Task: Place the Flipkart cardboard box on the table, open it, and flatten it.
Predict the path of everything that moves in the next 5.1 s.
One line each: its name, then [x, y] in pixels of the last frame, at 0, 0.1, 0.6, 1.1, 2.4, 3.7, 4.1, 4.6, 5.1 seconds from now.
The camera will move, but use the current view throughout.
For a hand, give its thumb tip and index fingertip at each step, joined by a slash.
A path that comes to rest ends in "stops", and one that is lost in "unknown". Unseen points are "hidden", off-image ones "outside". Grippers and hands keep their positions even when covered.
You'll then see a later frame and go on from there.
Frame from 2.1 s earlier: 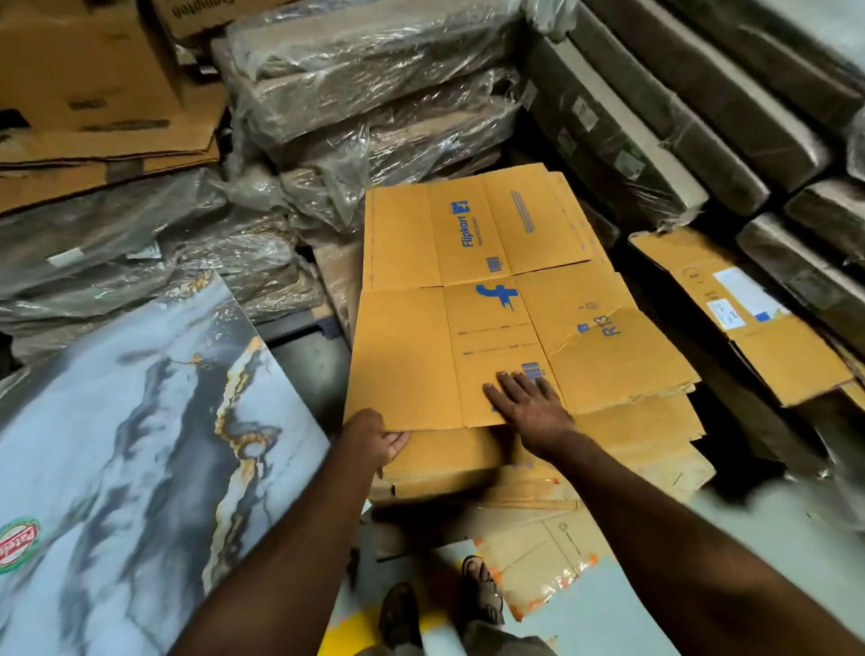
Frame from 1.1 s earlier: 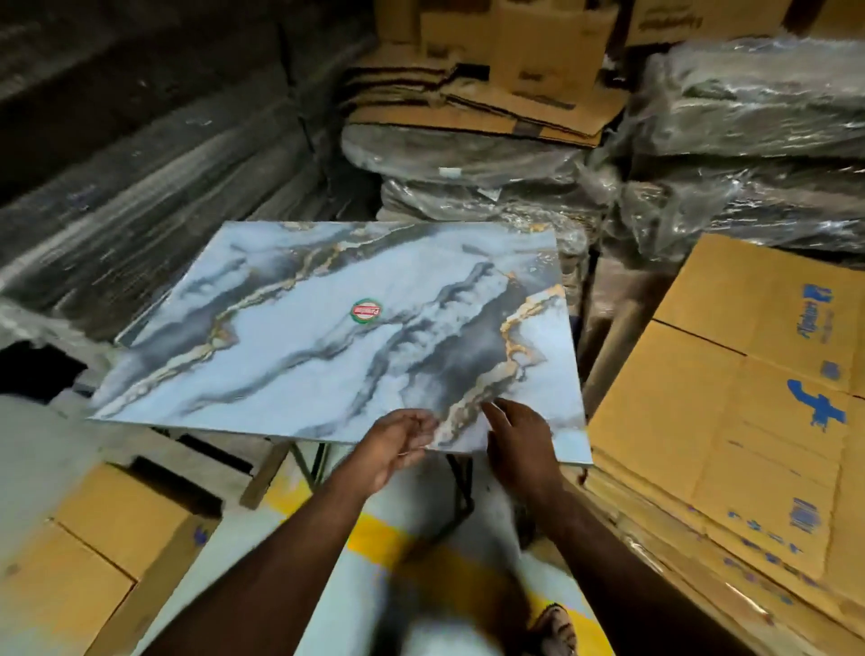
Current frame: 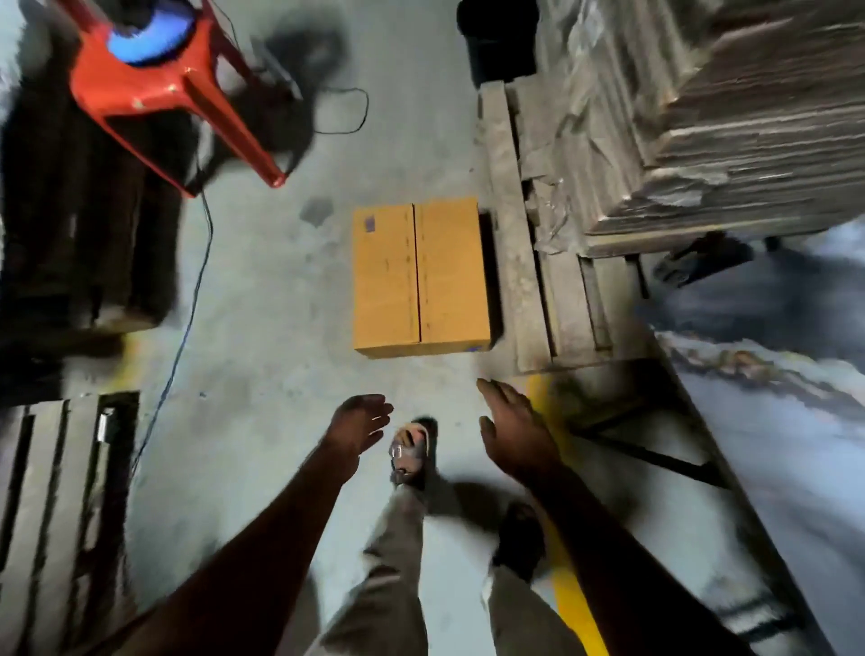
Flipkart cardboard box: [419, 277] [419, 277] [419, 273] [415, 283] [308, 474] hidden outside outside outside
left hand: [376, 406]/[384, 403] [374, 394]/[378, 391] [366, 334]/[365, 340] [345, 310]/[329, 317] outside unknown
right hand: [483, 415]/[482, 378] [466, 393]/[475, 370] [464, 335]/[490, 329] [460, 321]/[492, 312] unknown

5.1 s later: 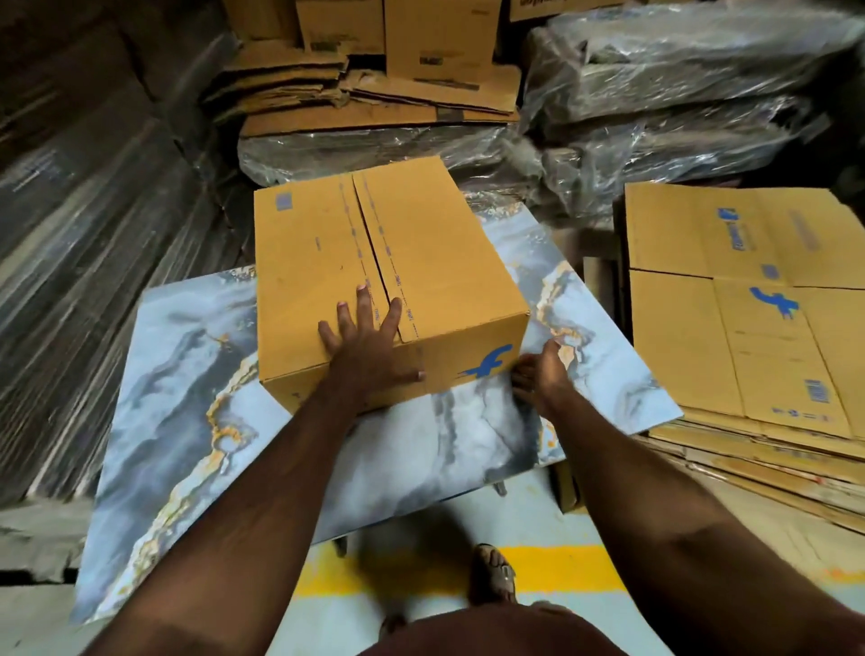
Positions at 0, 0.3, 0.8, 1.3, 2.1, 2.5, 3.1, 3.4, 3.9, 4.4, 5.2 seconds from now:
Flipkart cardboard box: [385, 277] [388, 279] [365, 269] [283, 233] [317, 302] [308, 302] [324, 292] [339, 284] [380, 272] [392, 287] [398, 284]
left hand: [428, 374]/[393, 299] [421, 379]/[395, 300] [389, 344]/[345, 280] [243, 318]/[270, 313] [309, 414]/[359, 410] [318, 351]/[329, 370] [336, 316]/[268, 288] [339, 298]/[275, 267] [331, 232]/[303, 250] [337, 212]/[319, 235] [327, 264]/[318, 248]
right hand: [555, 335]/[509, 360] [552, 337]/[510, 358] [535, 292]/[488, 309] [328, 208]/[331, 210] [337, 371]/[327, 334] [348, 316]/[344, 328] [330, 256]/[314, 250] [346, 265]/[345, 266] [344, 307]/[358, 294] [365, 285]/[361, 266] [348, 260]/[376, 237]

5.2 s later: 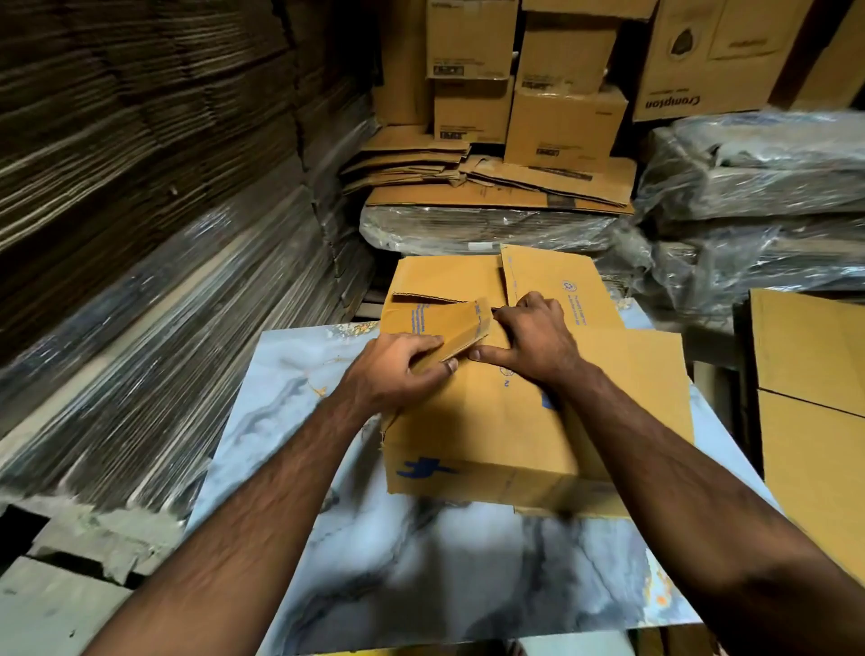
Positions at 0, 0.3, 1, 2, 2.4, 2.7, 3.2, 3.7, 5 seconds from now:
Flipkart cardboard box: [514, 385] [527, 384] [525, 407] [528, 412] [534, 399] [539, 400] [571, 389] [560, 381] [548, 356]
left hand: [452, 360]/[438, 335] [445, 355]/[431, 328] [399, 375]/[430, 389] [469, 417]/[441, 388] [466, 411]/[436, 352] [473, 369]/[437, 348] [465, 354]/[435, 316] [472, 321]/[436, 306] [449, 311]/[422, 304]
right hand: [467, 353]/[494, 330] [472, 343]/[502, 313] [519, 403]/[521, 402] [536, 393]/[534, 382] [482, 347]/[498, 356] [513, 312]/[544, 270] [620, 362]/[632, 311] [595, 351]/[614, 302] [511, 269]/[528, 239]

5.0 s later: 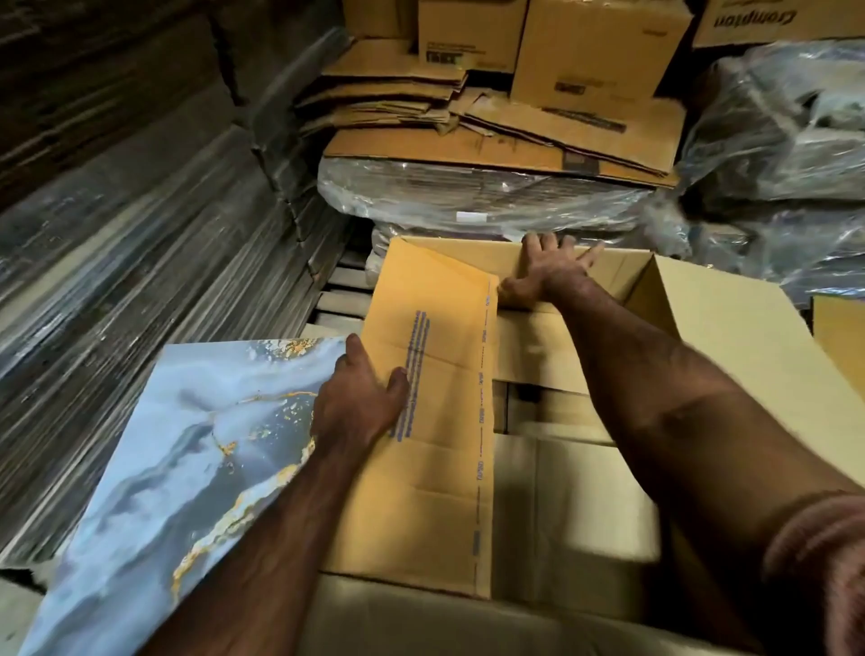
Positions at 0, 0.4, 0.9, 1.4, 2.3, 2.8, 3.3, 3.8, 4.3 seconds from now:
Flipkart cardboard box: [541, 433] [542, 464] [526, 573] [469, 529] [516, 509] [622, 486] [746, 506] [758, 490] [629, 457]
left hand: [398, 366]/[359, 350] [390, 389]/[335, 357] [305, 355]/[345, 370] [183, 450]/[151, 384] [357, 448]/[356, 446] [360, 449]/[376, 440] [375, 447]/[402, 408] [331, 377]/[359, 352] [325, 360]/[334, 362]
right hand: [500, 286]/[529, 237] [472, 361]/[500, 343] [535, 412]/[419, 391] [330, 519]/[340, 512] [377, 606]/[419, 525] [453, 514]/[507, 443] [525, 530]/[555, 436] [543, 402]/[555, 392] [573, 349]/[567, 305]

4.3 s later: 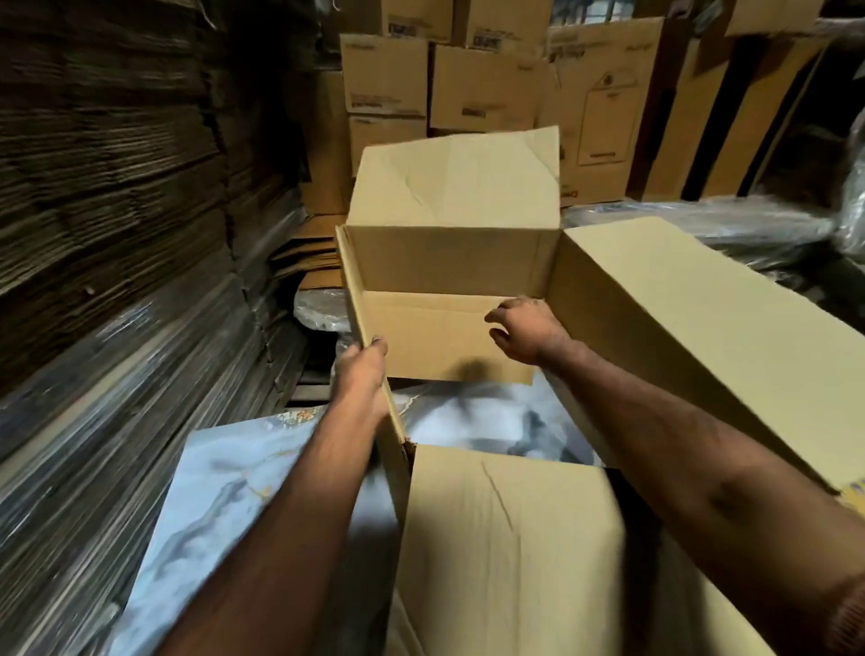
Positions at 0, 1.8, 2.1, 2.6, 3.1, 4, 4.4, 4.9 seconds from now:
Flipkart cardboard box: [527, 365] [436, 511] [442, 526] [435, 529] [461, 522] [472, 340] [575, 513] [615, 531]
left hand: [388, 336]/[389, 341] [190, 587]/[222, 584] [212, 638]/[228, 591] [245, 554]/[247, 537] [289, 476]/[292, 498] [433, 343]/[438, 340] [466, 548]/[465, 530] [529, 620]/[503, 582]
right hand: [494, 331]/[487, 316] [421, 519]/[425, 505] [354, 572]/[348, 517] [341, 604]/[342, 549] [342, 546]/[367, 497] [513, 438]/[537, 378] [732, 617]/[659, 567] outside

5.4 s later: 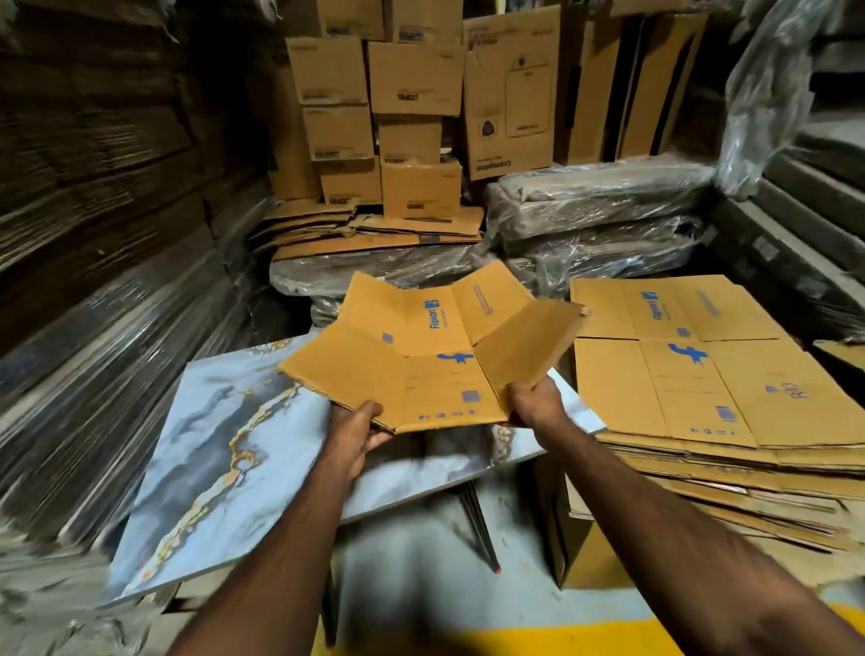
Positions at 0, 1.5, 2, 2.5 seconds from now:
Flipkart cardboard box: [439, 349] [698, 313] [714, 327] [705, 337]
left hand: [381, 409]/[376, 394] [651, 346]/[642, 351] [646, 391]/[657, 395] [649, 398]/[650, 401]
right hand: [510, 383]/[511, 378] [767, 355]/[774, 361] [770, 390]/[786, 417] [723, 413]/[716, 418]

